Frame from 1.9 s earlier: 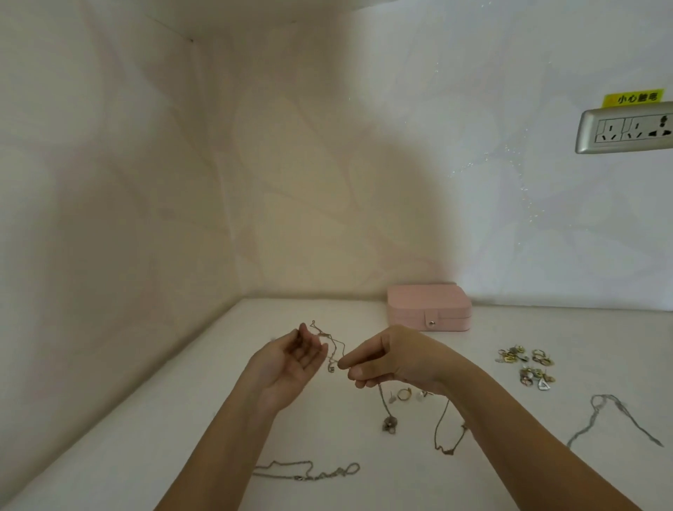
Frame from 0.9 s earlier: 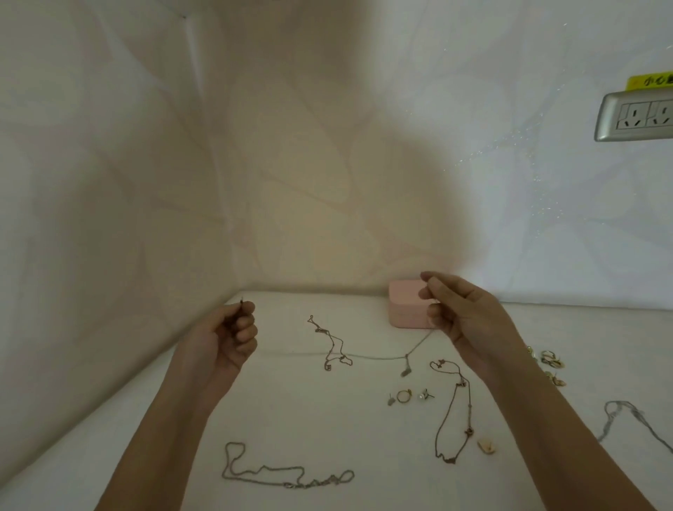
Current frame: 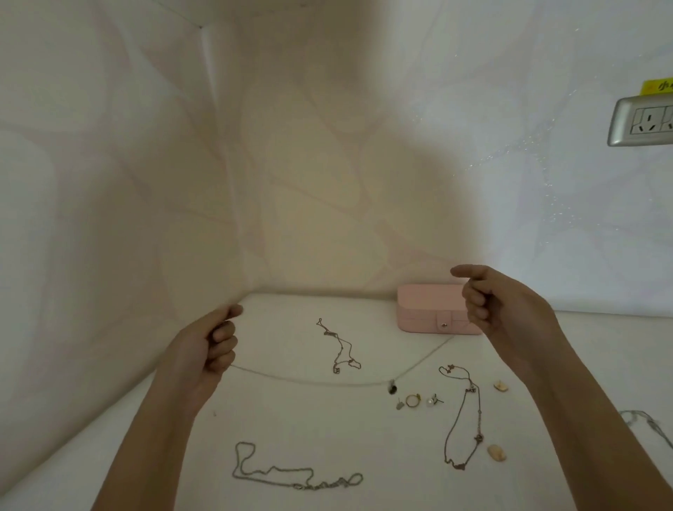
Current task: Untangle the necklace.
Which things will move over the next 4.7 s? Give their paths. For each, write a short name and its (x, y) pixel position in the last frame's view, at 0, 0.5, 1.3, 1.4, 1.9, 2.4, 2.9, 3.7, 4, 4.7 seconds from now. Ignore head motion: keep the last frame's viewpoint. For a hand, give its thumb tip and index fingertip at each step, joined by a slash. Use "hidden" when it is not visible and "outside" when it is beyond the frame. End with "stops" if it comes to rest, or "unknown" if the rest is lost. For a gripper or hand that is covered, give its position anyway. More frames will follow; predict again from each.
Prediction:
necklace with dark teardrop pendant: (392, 388) (416, 426) stops
left hand: (227, 309)/(241, 313) (340, 345)/(363, 360) (375, 358)/(382, 372) (362, 355)/(376, 372) (354, 347)/(363, 352) (358, 358)/(365, 367) (358, 368)/(367, 373) (362, 370)/(368, 376) (364, 367)/(371, 376) (358, 362)/(365, 369)
right hand: (473, 286)/(449, 275) (405, 317)/(401, 307) (370, 360)/(368, 362) (369, 358)/(367, 361) (360, 350)/(357, 347) (364, 361)/(361, 362) (364, 363)/(359, 367) (365, 365)/(360, 366) (367, 364)/(362, 365) (380, 343)/(354, 338)

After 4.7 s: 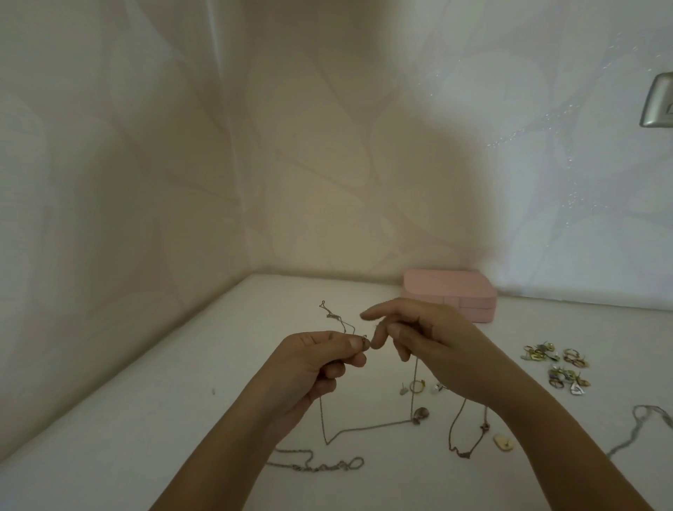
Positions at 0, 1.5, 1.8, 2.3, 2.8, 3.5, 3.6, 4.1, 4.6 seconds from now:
necklace with dark teardrop pendant: (421, 415) (408, 418) (404, 415) (397, 409) (363, 419) stops
left hand: (363, 345)/(371, 352) (343, 337)/(357, 340) (339, 332)/(353, 334) (368, 333)/(368, 329) (364, 335)/(371, 337) (356, 338)/(360, 343) (357, 339)/(361, 346) (358, 344)/(362, 355) (361, 356)/(368, 364)
right hand: (387, 326)/(360, 319) (380, 337)/(369, 334) (389, 335)/(389, 332) (384, 333)/(374, 326) (372, 339)/(370, 342) (368, 347)/(361, 349) (367, 347)/(360, 349) (362, 357)/(360, 356) (363, 358)/(359, 373)

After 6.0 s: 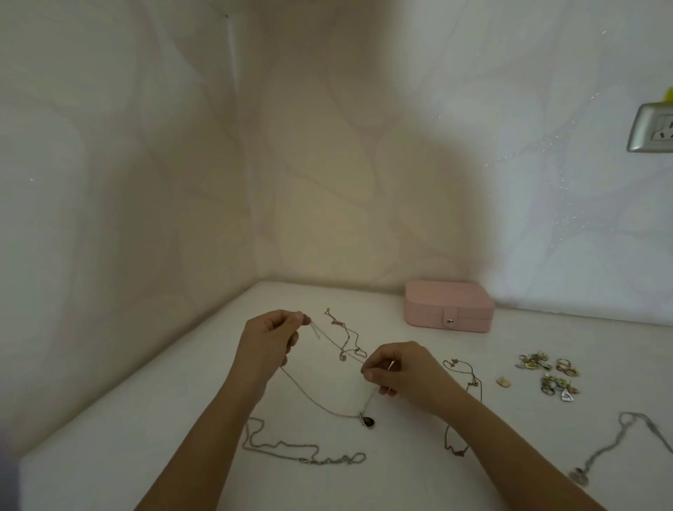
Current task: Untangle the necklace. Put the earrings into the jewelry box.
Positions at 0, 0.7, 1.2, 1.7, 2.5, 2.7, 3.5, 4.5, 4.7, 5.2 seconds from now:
necklace with dark teardrop pendant: (367, 420) (330, 388) stops
pink jewelry box: (449, 306) (449, 306) (449, 306) (449, 306) (449, 306) (457, 304) (455, 310) outside outside outside
left hand: (298, 313)/(312, 323) (279, 327)/(279, 337) (337, 332)/(334, 317) (476, 412)/(461, 369) (453, 342)/(442, 319) (440, 330)/(434, 289) (457, 334)/(441, 284) outside/(632, 422) outside/(669, 457) outside
right hand: (365, 374)/(363, 376) (349, 411)/(340, 410) (415, 358)/(404, 357) (605, 439)/(569, 372) (593, 364)/(582, 357) (571, 350)/(564, 355) (561, 336)/(558, 347) outside outside outside

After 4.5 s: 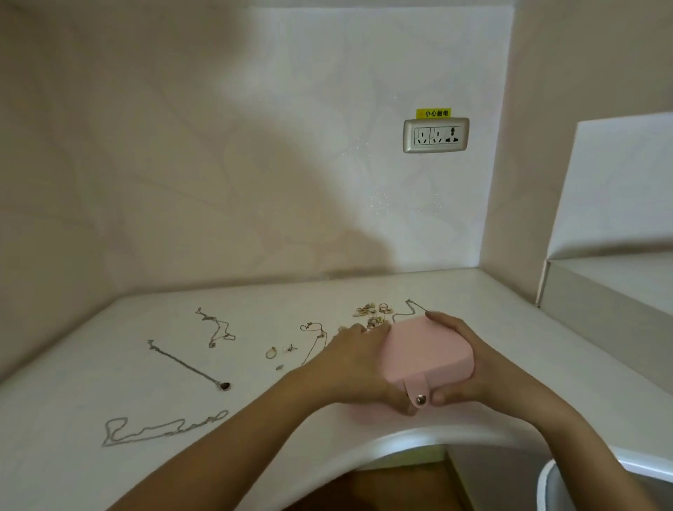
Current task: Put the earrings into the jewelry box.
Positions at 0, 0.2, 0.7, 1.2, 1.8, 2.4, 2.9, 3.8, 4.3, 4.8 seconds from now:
pink jewelry box: (414, 361) (421, 382) (405, 377) (411, 397) (367, 393) (335, 376) (324, 375) (323, 368) (323, 368) (323, 375)
silver triangular earring: (381, 327) (381, 327) (381, 327) (381, 327) (381, 327) (381, 327) (377, 327) (336, 321) (296, 356) (280, 385)
left hand: (416, 410)/(394, 326) (422, 428)/(408, 339) (420, 409)/(424, 353) (417, 375)/(423, 345) (320, 308)/(312, 319) (330, 349)/(332, 337) (324, 356)/(331, 348) (294, 332)/(301, 323) (295, 355)/(294, 350) (282, 376)/(288, 376)
right hand: (429, 412)/(424, 314) (435, 433)/(430, 344) (424, 425)/(422, 348) (430, 399)/(438, 321) (419, 379)/(410, 357) (382, 356)/(370, 355) (376, 327)/(381, 329) (332, 323)/(337, 325) (292, 358)/(294, 359) (291, 358)/(293, 360)

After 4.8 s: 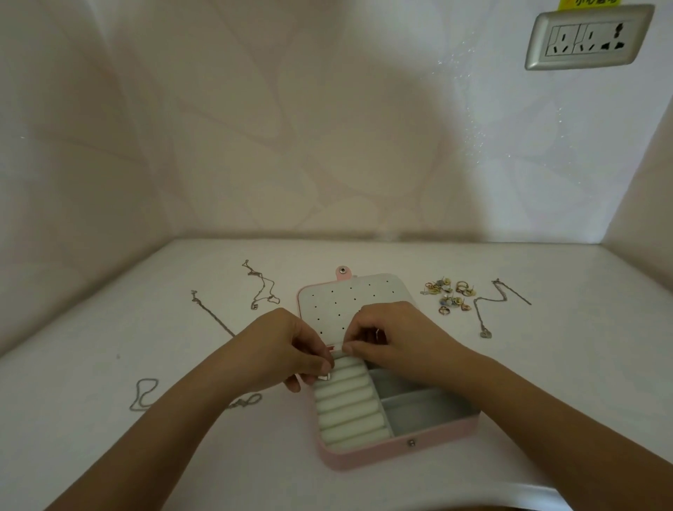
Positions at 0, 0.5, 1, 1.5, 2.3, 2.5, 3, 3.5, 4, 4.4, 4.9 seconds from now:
pink jewelry box: (381, 379) (378, 374) (379, 373) (376, 372) (375, 372) (373, 369) (374, 366) (379, 355) stops
silver triangular earring: (324, 375) (321, 373) (320, 376) (326, 373) (323, 364) (319, 359) (318, 359) (325, 354) hidden hidden hidden
left hand: (327, 366)/(335, 368) (329, 369)/(320, 364) (330, 367)/(316, 359) (334, 364)/(322, 364) (328, 353)/(318, 360) (321, 352)/(311, 352) (317, 356)/(327, 340) (320, 352)/(330, 336) (327, 341)/(349, 336) stops
right hand: (340, 345)/(342, 347) (341, 346)/(343, 349) (340, 346)/(342, 348) (339, 347)/(341, 349) (340, 346)/(342, 347) (342, 346)/(342, 346) (370, 311)/(364, 313) (459, 290)/(433, 276) (486, 287)/(460, 292) (457, 283)/(430, 276) (456, 302)/(437, 305)

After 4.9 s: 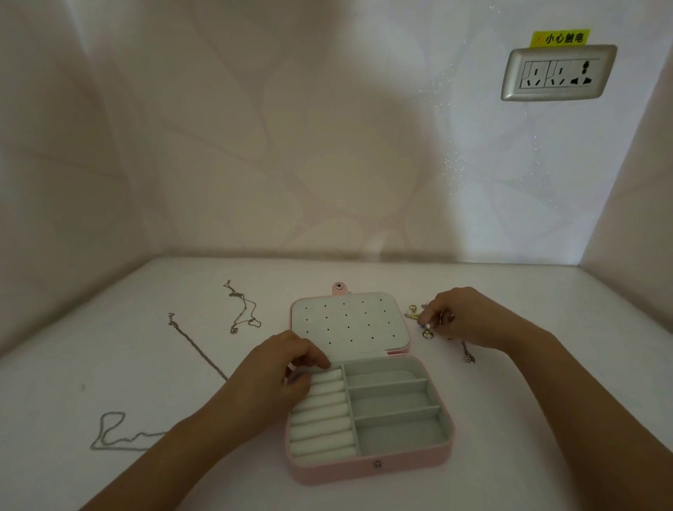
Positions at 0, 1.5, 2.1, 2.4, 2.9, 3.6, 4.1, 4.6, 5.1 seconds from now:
gold hoop earring: hidden hidden (480, 338) (480, 338) (486, 341) (431, 283) (354, 324) (306, 379) (337, 373)
left hand: (307, 371)/(333, 366) (419, 299)/(428, 290) (473, 335)/(472, 325) (458, 327)/(462, 326) (450, 318)/(457, 320) (423, 285)/(433, 289) (352, 328)/(356, 316) (304, 374)/(314, 367) (343, 369)/(342, 361)
right hand: (440, 326)/(421, 329) (455, 308)/(455, 302) (478, 303)/(472, 302) (497, 309)/(482, 308) (490, 340)/(481, 335) (432, 281)/(426, 278) (351, 325)/(350, 325) (347, 339)/(346, 343) (348, 337)/(349, 342)

